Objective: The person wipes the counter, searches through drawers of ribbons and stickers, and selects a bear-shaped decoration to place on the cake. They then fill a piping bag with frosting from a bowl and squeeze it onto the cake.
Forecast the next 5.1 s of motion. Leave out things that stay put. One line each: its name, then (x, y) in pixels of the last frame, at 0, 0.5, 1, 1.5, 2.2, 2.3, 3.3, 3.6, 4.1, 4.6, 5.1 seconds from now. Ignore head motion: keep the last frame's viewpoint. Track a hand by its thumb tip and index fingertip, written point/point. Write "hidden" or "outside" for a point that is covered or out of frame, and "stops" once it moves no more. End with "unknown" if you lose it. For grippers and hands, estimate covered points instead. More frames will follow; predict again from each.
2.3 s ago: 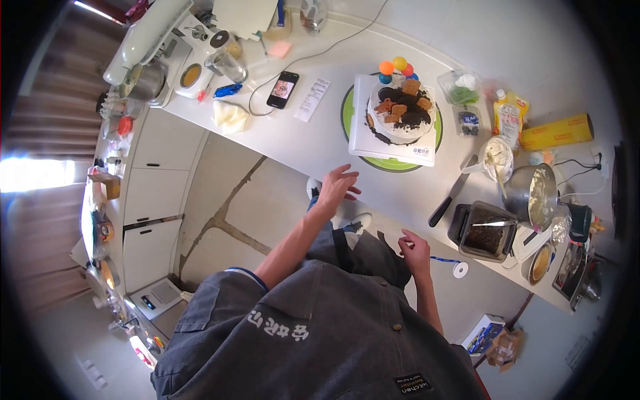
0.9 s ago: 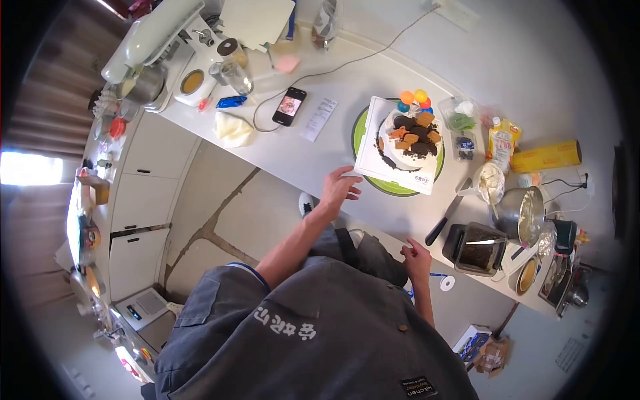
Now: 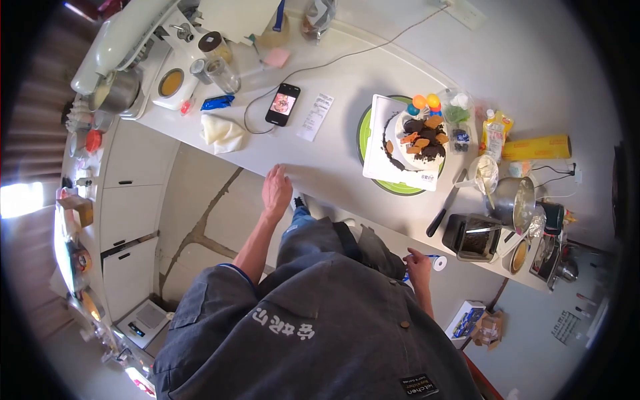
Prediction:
white cloth: (223, 134) (221, 129) (224, 153) (345, 143) (436, 204) (439, 200) hidden hidden hidden hidden hidden
left hand: (286, 178)/(284, 168) (236, 144)/(226, 126) (223, 167)/(227, 152) (345, 168)/(354, 153) (423, 214)/(440, 202) (424, 214)/(442, 201) (386, 271)/(382, 268) (422, 339)/(419, 338) (417, 347)/(418, 343) (422, 392)/(421, 390) outside
right hand: (407, 258)/(408, 249) (392, 278)/(393, 272) (384, 282)/(384, 279) (398, 290)/(399, 284) (418, 316)/(419, 311) (414, 320)/(415, 314) (335, 355)/(337, 351) (333, 385)/(333, 382) outside outside outside

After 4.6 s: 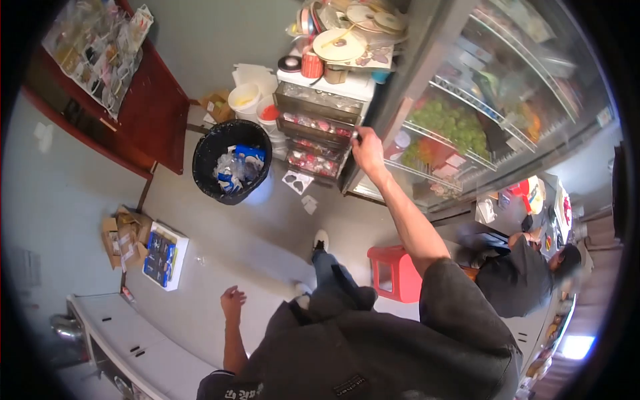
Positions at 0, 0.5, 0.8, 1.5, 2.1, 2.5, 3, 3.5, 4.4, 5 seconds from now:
clear plastic drawer: (315, 126) (311, 133) (311, 148) stops
clear bag of cake toppers: hidden hidden (296, 136) (296, 136) (294, 135) (296, 136) (298, 136) (292, 140) (279, 134) (294, 133)
left hand: (239, 294)/(240, 289) (244, 243)/(246, 240) (255, 193)/(258, 190) (263, 159)/(265, 157) (262, 143)/(265, 143) (276, 136)/(283, 128) (281, 129)/(283, 126) (274, 137)/(278, 132) (262, 135)/(263, 135) (276, 126)/(280, 121)
right hand: (354, 140)/(357, 129) (332, 144)/(333, 139) (331, 162)/(327, 160) (322, 139)/(322, 134) (309, 138)/(309, 136) (320, 146)/(316, 132) (319, 151)/(314, 141) (313, 145)/(313, 139) (317, 142)/(316, 139) (310, 148)/(314, 146)

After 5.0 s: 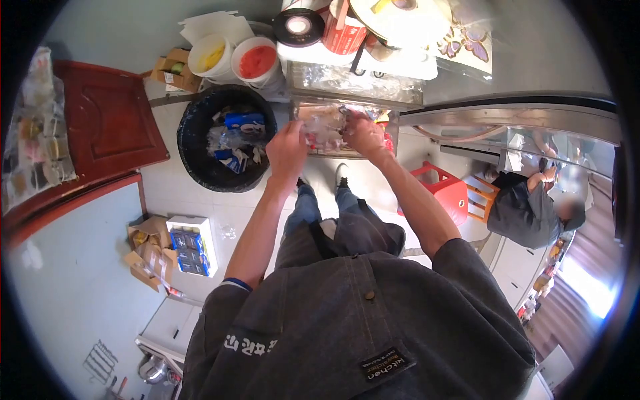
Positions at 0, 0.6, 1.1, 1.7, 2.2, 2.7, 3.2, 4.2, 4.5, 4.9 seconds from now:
bear-shaped cake decoration: hidden (376, 131) (402, 165) (435, 170) (457, 248) (465, 317) (464, 351) (479, 357) (477, 361) (471, 370)
small clear plastic wrapper: hidden hidden (400, 163) (432, 169) (457, 249) (464, 317) (464, 351) (478, 358) (473, 363) (466, 372)
left hand: (300, 133)/(302, 122) (331, 145)/(334, 140) (336, 132)/(334, 133) (392, 182)/(400, 168) (458, 243)/(457, 239) (471, 313)/(470, 312) (465, 350)/(465, 347) (479, 358)/(479, 357) (476, 363)/(475, 361) (470, 372)/(469, 369)
right hand: (344, 134)/(346, 127) (377, 136)/(377, 130) (408, 174)/(407, 168) (442, 178)/(439, 171) (460, 258)/(457, 250) (470, 319)/(470, 313) (463, 353)/(465, 352) (476, 359)/(476, 358) (470, 366)/(470, 365) (463, 373)/(463, 373)

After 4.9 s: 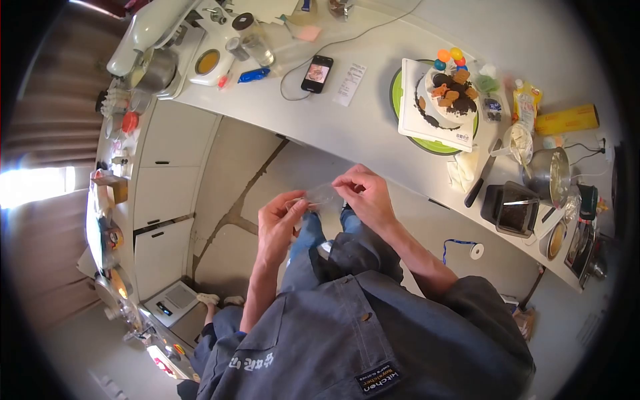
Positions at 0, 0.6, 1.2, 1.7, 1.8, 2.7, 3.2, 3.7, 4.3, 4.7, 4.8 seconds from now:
bear-shaped cake decoration: (300, 204) (290, 164) (270, 143) (283, 130) (284, 128) (316, 119) (322, 124) (329, 132) (331, 145) (329, 145) (324, 144)
small clear plastic wrapper: (320, 194) (296, 166) (275, 144) (302, 130) (305, 128) (320, 124) (323, 128) (327, 136) (329, 149) (327, 152) (325, 152)
left hand: (304, 202)/(305, 195) (284, 163)/(283, 161) (262, 139)/(267, 136) (276, 119)/(286, 127) (276, 118)/(287, 124) (308, 110)/(313, 110) (312, 110)/(320, 115) (316, 130)/(322, 128) (322, 138)/(329, 134) (318, 140)/(325, 135) (313, 139)/(321, 133)
right hand: (336, 188)/(334, 185) (307, 175)/(301, 172) (280, 152)/(282, 151) (314, 144)/(311, 143) (320, 141)/(318, 138) (338, 136)/(337, 128) (345, 138)/(343, 133) (349, 144)/(343, 139) (345, 169)/(339, 164) (340, 167)/(337, 165) (340, 166)/(336, 163)

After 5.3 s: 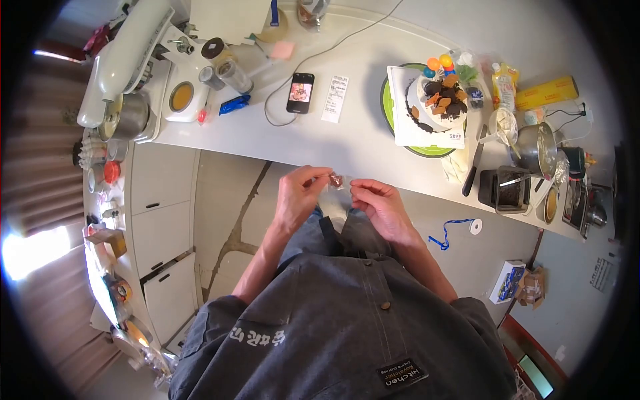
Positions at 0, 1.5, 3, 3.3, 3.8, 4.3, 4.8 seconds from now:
bear-shaped cake decoration: (336, 181) (357, 185) (479, 81) (473, 78) (465, 77) (462, 80) (457, 85)
small clear plastic wrapper: (338, 190) (341, 203) (393, 192) (387, 199) (389, 204) (397, 191) (398, 196)
left hand: (323, 178)/(328, 170) (337, 186)/(342, 174) (391, 177)/(384, 166) (386, 178)/(380, 170) (387, 178)/(382, 170) (391, 178)/(384, 170) (393, 178)/(386, 169)
right hand: (358, 190)/(351, 186) (374, 197)/(368, 191) (486, 82)/(485, 78) (478, 80)/(478, 74) (470, 79)/(468, 74) (471, 82)/(471, 76) (466, 86)/(464, 82)

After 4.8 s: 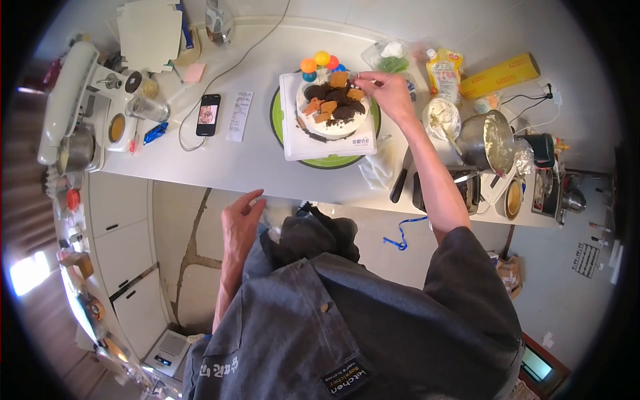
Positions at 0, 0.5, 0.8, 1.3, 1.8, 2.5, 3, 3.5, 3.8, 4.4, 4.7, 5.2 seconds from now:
small clear plastic wrapper: (272, 220) (272, 229) (293, 214) (326, 192) (360, 175) (324, 207) (328, 246) (330, 279) (373, 306) hidden hidden hidden
left hand: (262, 203)/(260, 192) (266, 201)/(263, 189) (290, 199)/(289, 179) (308, 193)/(311, 190) (256, 187)/(265, 184) (180, 171)/(179, 171) (167, 144)/(165, 141) (174, 169)/(166, 161) (251, 215)/(251, 206) (362, 242)/(363, 238) (355, 239)/(354, 237) (358, 226)/(355, 222)
right hand: (359, 82)/(360, 77) (363, 79)/(363, 72) (347, 132)/(342, 121) (340, 188)/(336, 180) (363, 179)/(357, 170) (324, 207)/(323, 204) (326, 242)/(324, 244) (333, 281)/(330, 279) (379, 306)/(377, 298) outside (426, 315)/(424, 313) (497, 185)/(494, 184)

